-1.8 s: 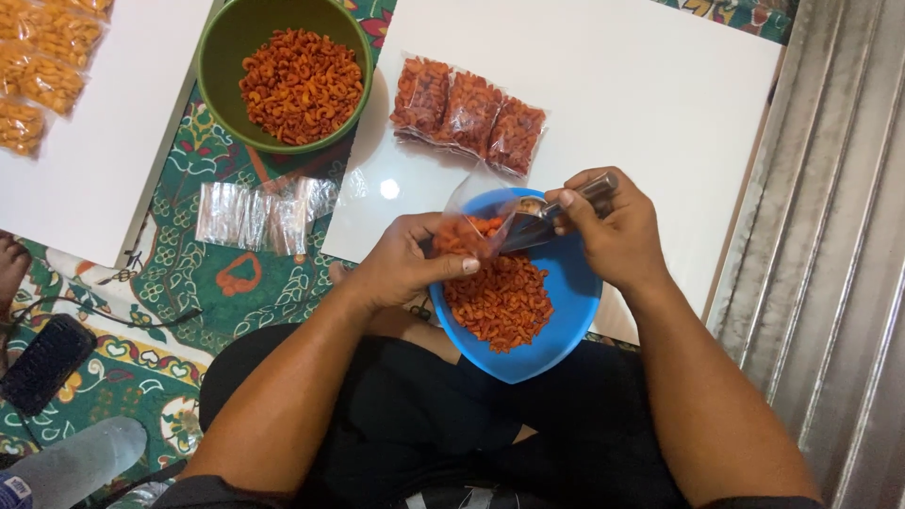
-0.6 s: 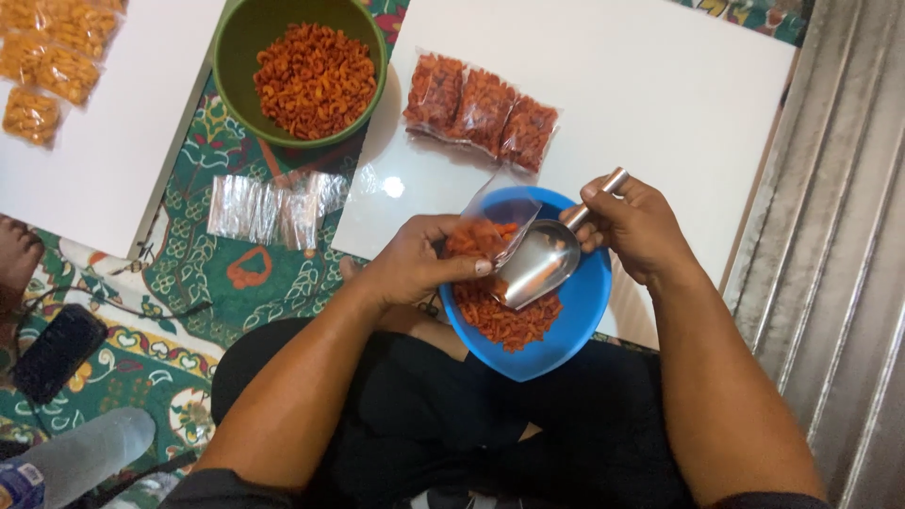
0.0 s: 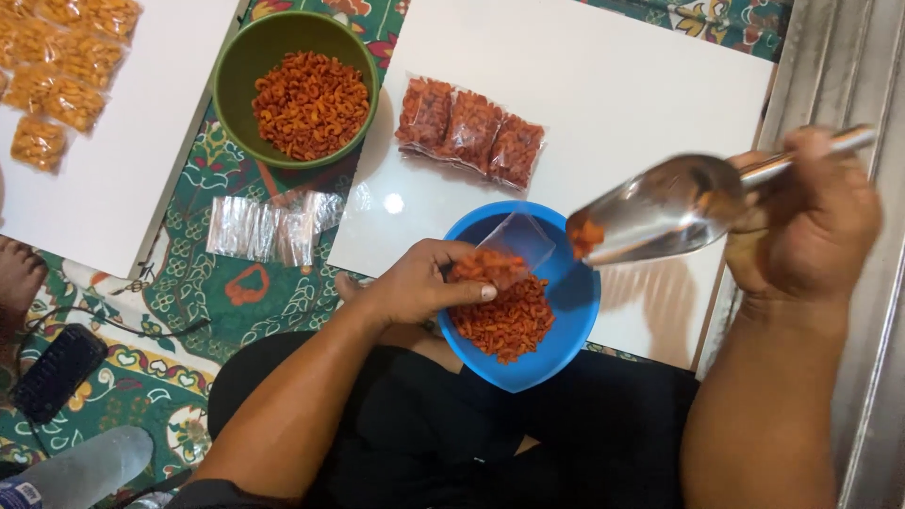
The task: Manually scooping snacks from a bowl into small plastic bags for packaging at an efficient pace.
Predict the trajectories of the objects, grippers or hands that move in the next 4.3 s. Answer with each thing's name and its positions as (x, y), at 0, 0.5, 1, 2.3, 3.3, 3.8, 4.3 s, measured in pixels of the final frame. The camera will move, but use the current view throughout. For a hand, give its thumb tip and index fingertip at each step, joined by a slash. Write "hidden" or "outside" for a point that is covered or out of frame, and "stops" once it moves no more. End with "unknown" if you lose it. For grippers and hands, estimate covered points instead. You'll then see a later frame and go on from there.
metal scoop: (693, 201) (711, 202) (558, 262) (539, 276) stops
small clear plastic bag of red snacks: (495, 262) (497, 262) (480, 249) (489, 274) (493, 303) (481, 314) (484, 334)
left hand: (486, 297)/(499, 275) (487, 297)/(487, 287) (480, 280)/(479, 267) (489, 310)/(498, 220) (505, 309)/(504, 301) (502, 300)/(488, 299) (500, 312)/(496, 312)
right hand: (812, 140)/(795, 144) (869, 154)/(846, 148) (591, 221)/(608, 222) (526, 267)/(519, 261) (541, 224)/(543, 203) (548, 237)/(547, 204) (543, 245)/(543, 220)

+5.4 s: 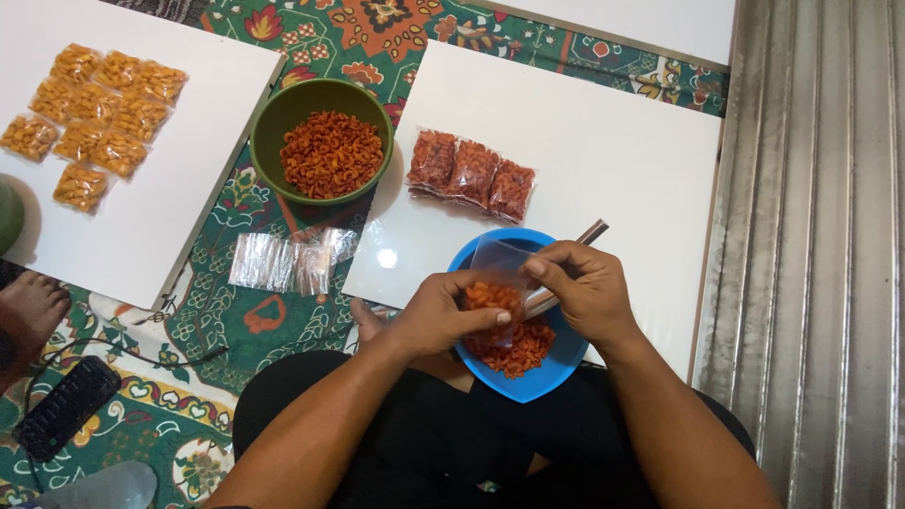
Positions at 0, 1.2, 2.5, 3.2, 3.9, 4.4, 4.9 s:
left hand: (502, 323)/(505, 292) (493, 302)/(489, 267) (488, 310)/(493, 275) (487, 308)/(494, 275) (486, 309)/(494, 273) (487, 304)/(491, 269) (487, 304)/(489, 257)
right hand: (531, 261)/(527, 269) (534, 285)/(548, 262) (526, 278)/(523, 263) (525, 279)/(522, 266) (519, 290)/(519, 277) (516, 287)/(511, 283) (513, 287)/(515, 287)

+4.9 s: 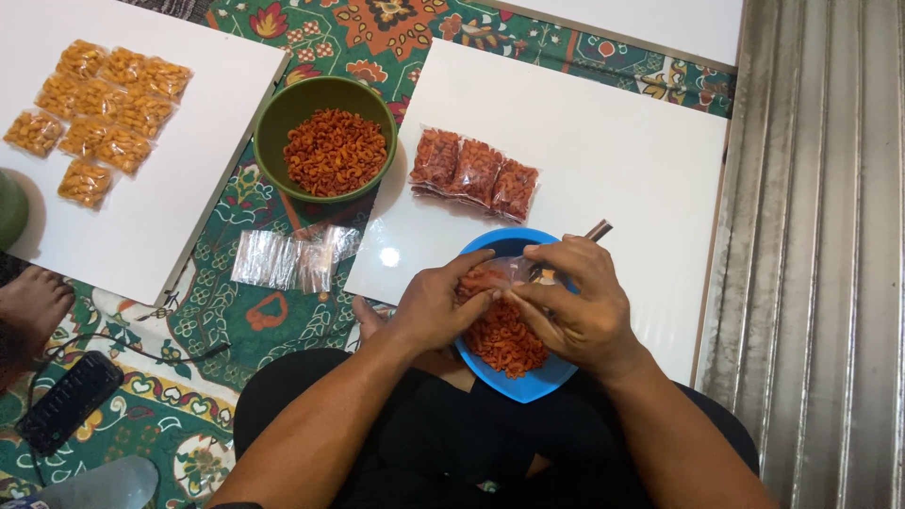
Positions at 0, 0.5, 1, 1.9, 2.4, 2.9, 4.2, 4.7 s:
metal scoop: (546, 277) (546, 277) (546, 277) (546, 277) (551, 280) (551, 281) (628, 218) (585, 243)
small clear plastic bag of red snacks: (491, 281) (492, 287) (491, 296) (500, 297) (484, 275) (483, 274) (495, 293) (491, 276)
left hand: (487, 303)/(490, 257) (494, 308)/(496, 265) (497, 317)/(507, 274) (499, 335)/(502, 305) (488, 304)/(484, 277) (487, 306)/(482, 280) (488, 321)/(488, 305) (496, 311)/(494, 280)
right hand: (514, 287)/(516, 286) (516, 287)/(523, 252) (515, 304)/(516, 272) (534, 297)/(532, 291) (579, 222)/(588, 221) (572, 240)/(570, 243) (700, 154)/(698, 125) (635, 207)/(641, 205)

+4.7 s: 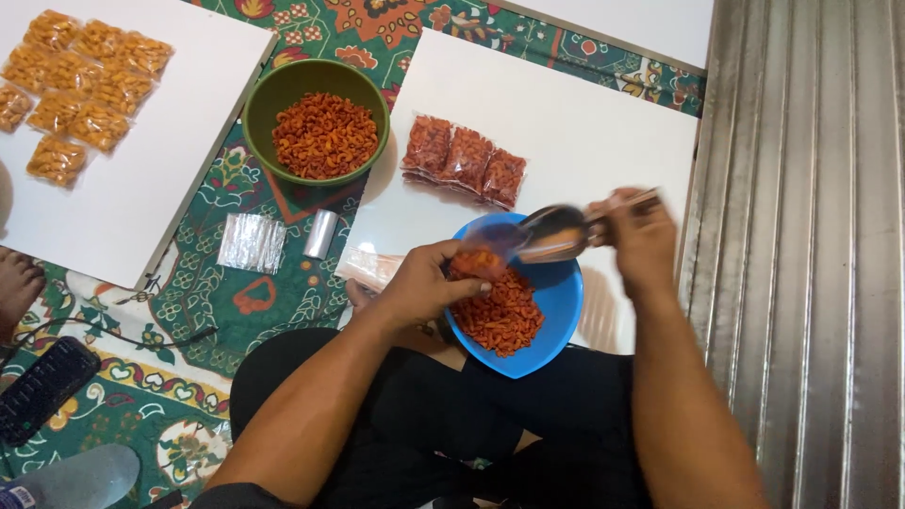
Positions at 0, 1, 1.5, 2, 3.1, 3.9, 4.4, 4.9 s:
metal scoop: (571, 229) (527, 275) (550, 276) (629, 189) (551, 269) (543, 268) (579, 260) (623, 175)
small clear plastic bag of red snacks: (481, 260) (473, 255) (467, 247) (484, 272) (482, 271) (477, 265) (479, 264) (484, 275)
left hand: (485, 295)/(483, 265) (480, 289)/(479, 256) (482, 278)/(470, 243) (474, 301)/(485, 267) (480, 303)/(480, 274) (481, 298)/(480, 269) (480, 297)/(478, 267) (477, 306)/(484, 279)
right hand: (617, 197)/(623, 196) (558, 236)/(557, 237) (591, 229)/(590, 233) (709, 134)/(713, 120) (568, 241)/(568, 238) (583, 229)/(584, 231) (627, 221)/(629, 226) (698, 109)/(702, 106)

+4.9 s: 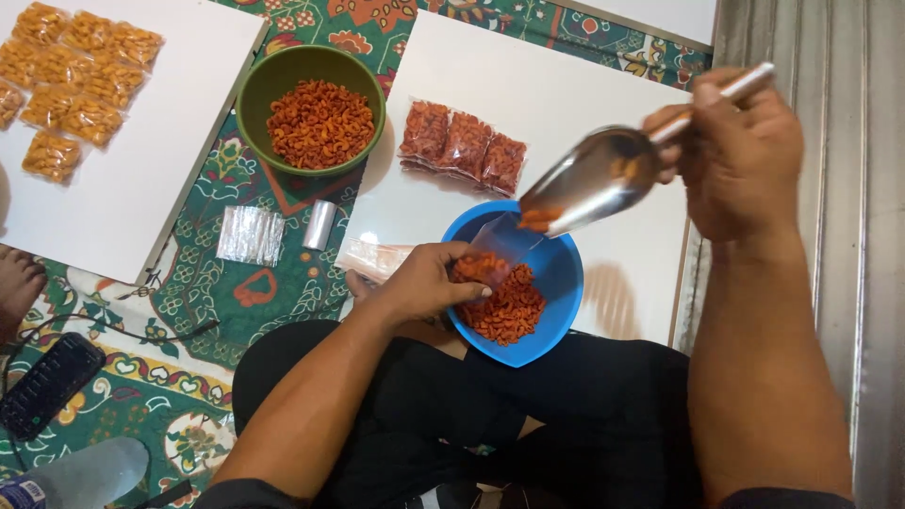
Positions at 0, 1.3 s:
metal scoop: (625, 161) (548, 244)
small clear plastic bag of red snacks: (485, 264) (492, 237)
left hand: (478, 296)/(485, 268) (503, 278)/(499, 243)
right hand: (704, 90)/(708, 87) (584, 203)/(579, 210)

